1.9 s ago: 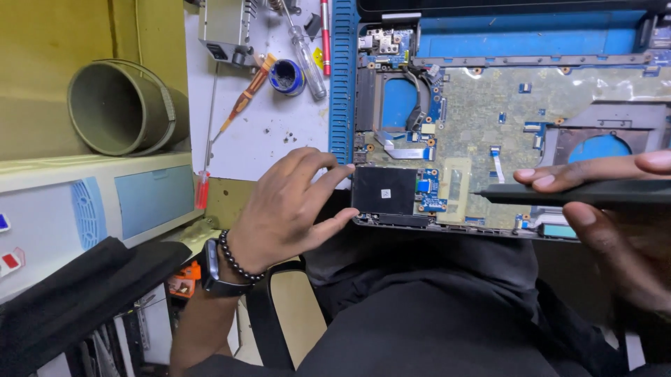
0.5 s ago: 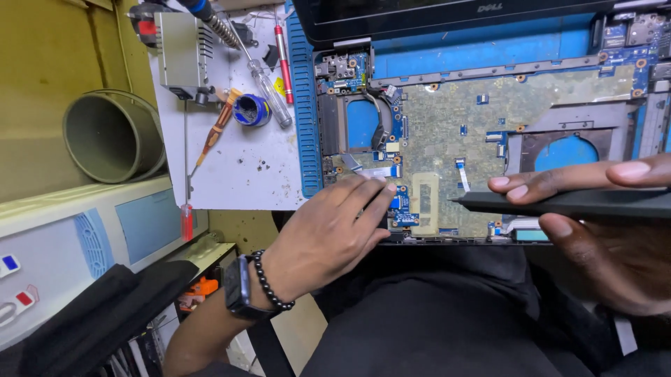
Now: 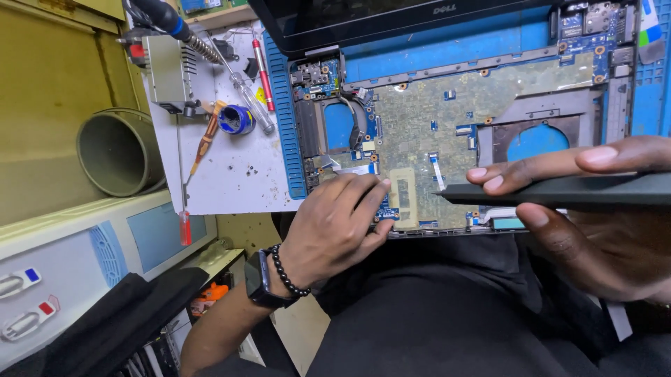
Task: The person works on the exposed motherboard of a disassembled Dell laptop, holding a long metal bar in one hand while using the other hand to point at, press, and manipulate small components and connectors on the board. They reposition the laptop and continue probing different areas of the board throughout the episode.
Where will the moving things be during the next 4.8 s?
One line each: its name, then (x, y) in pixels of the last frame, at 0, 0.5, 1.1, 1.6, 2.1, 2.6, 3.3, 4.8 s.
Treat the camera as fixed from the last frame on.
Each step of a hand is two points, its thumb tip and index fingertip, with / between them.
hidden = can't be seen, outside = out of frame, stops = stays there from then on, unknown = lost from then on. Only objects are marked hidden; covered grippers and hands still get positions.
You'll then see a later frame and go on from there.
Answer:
long grey metal electric screwdriver: (566, 192) (570, 182) (569, 177) (578, 178) (575, 180) (597, 188) (635, 170) outside
left hand: (390, 218)/(385, 184) (378, 205)/(365, 192) (361, 178)/(369, 166) (351, 184)/(334, 166) (352, 205)/(335, 190) (401, 201)/(392, 165) (375, 174)/(370, 147) (474, 192)/(484, 187)
right hand: (540, 208)/(569, 161) (551, 198)/(586, 146) (551, 193)/(590, 139) (554, 195)/(593, 138) (559, 197)/(595, 141) (585, 205)/(640, 142) (669, 180)/(625, 152) outside

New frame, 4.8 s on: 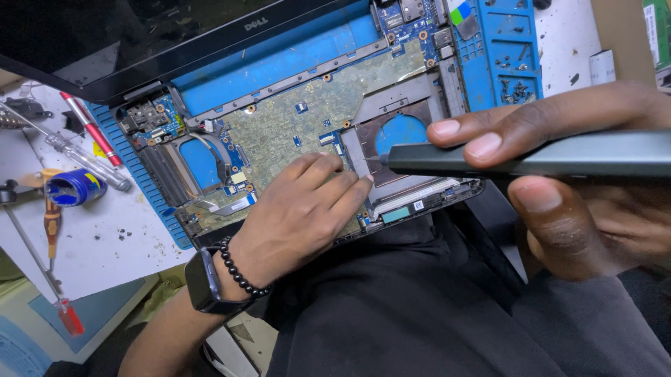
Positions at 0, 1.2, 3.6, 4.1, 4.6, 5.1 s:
long grey metal electric screwdriver: (545, 157) (546, 159) hidden (541, 192) (439, 223) (441, 253)
left hand: (356, 190)/(364, 182) (387, 206)/(365, 209) (351, 238)/(349, 230) (357, 242)/(351, 236) (354, 240)/(349, 233) (357, 236)/(359, 225)

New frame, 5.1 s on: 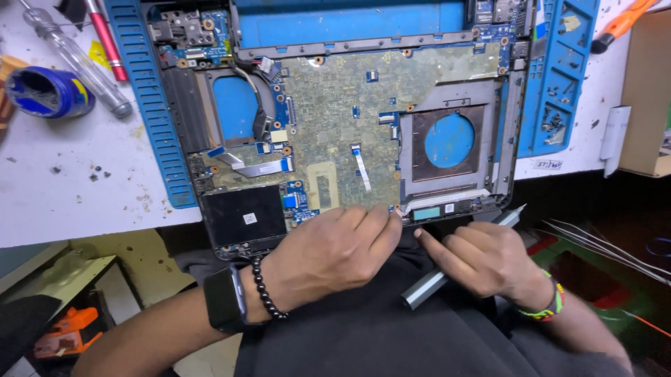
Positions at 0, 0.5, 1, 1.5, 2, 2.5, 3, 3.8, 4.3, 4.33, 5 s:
long grey metal electric screwdriver: (463, 259) (410, 259) (397, 257) (396, 261) (395, 265) (481, 263) (445, 224) (445, 219) (450, 215) stops
left hand: (390, 229)/(393, 218) (393, 223)/(395, 223) (392, 220)/(391, 224) (391, 218)/(388, 226) (395, 219)/(388, 225) (390, 236)/(394, 226) (386, 233)/(385, 229) (380, 227)/(377, 229) (376, 227)/(375, 230) stops
right hand: (435, 243)/(420, 232) (394, 245)/(394, 256) (382, 249)/(382, 256) (379, 251)/(374, 255) (375, 256)/(378, 264) (440, 253)/(435, 232) (444, 210)/(407, 204) (422, 217)/(400, 211) (424, 217)/(406, 210) (425, 217)/(406, 210) (430, 208)/(415, 206)

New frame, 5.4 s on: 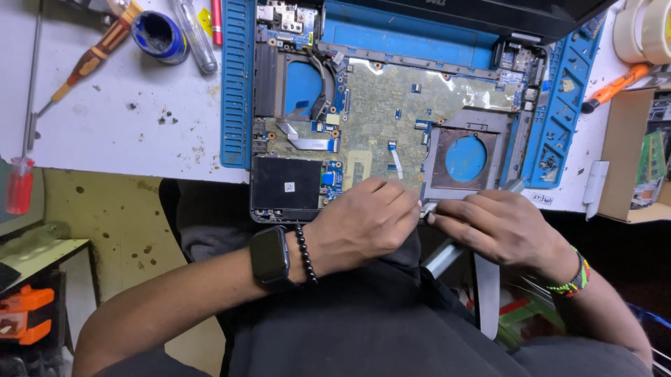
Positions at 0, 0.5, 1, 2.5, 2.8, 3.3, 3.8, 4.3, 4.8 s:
long grey metal electric screwdriver: (474, 228) (535, 261) (520, 255) (476, 233) (480, 235) stops
left hand: (413, 214)/(411, 209) (419, 206)/(413, 212) (427, 220)/(423, 210) (427, 222)/(428, 211) (432, 232)/(433, 212) (443, 202)/(439, 173) (446, 189)/(433, 169) (432, 169)/(436, 166) (431, 169)/(435, 168)
right hand: (454, 227)/(435, 216) (495, 236)/(506, 230) (494, 239)/(493, 221) (444, 217)/(441, 227) (452, 219)/(445, 229) (455, 225)/(448, 230) (458, 233)/(453, 233) (460, 223)/(455, 231) (457, 220)/(451, 229)

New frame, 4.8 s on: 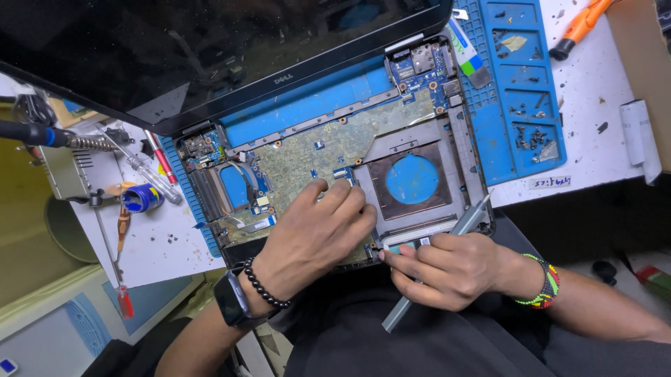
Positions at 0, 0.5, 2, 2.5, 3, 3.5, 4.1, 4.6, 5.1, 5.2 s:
long grey metal electric screwdriver: (435, 264) (436, 264) (569, 221) (488, 196) (594, 157) (622, 183) (493, 134) (507, 130) (606, 57) (596, 54)
left hand: (358, 213)/(362, 210) (358, 210)/(363, 210) (387, 129)/(392, 103) (390, 124)/(389, 101) (384, 222)/(388, 190) (440, 235)/(434, 183) (402, 203)/(407, 176) (391, 223)/(363, 176) (364, 232)/(358, 211) (365, 233)/(359, 211)
right hand: (397, 258)/(398, 267) (398, 259)/(398, 268) (523, 254)/(521, 242) (443, 212)/(449, 209) (566, 177)/(616, 183) (589, 225)/(648, 146) (468, 168)/(481, 99) (490, 154)/(503, 97) (554, 73)/outside (546, 68)/outside

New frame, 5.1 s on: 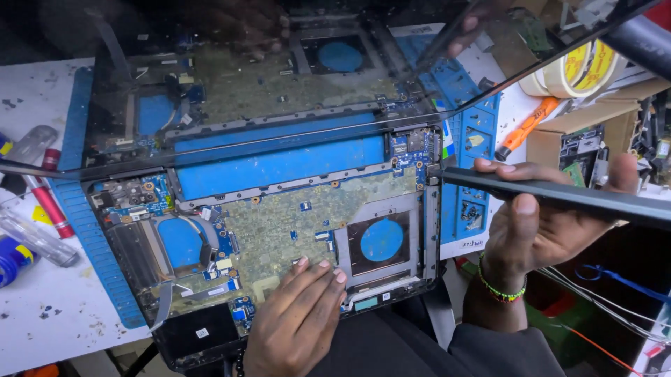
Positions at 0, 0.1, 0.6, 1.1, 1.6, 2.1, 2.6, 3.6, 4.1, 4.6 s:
long grey metal electric screwdriver: (561, 196) (558, 193) (551, 175) (550, 175) (539, 185) (538, 184) (539, 186) (535, 186) (535, 187) (536, 191)
right hand: (527, 195)/(621, 162) (524, 190)/(619, 157) (535, 179)/(615, 139) (529, 176)/(627, 140) (511, 184)/(565, 153) (508, 185)/(541, 165) (497, 186)/(554, 151) (494, 182)/(537, 170) (495, 184)/(541, 167) (493, 186)/(547, 163)

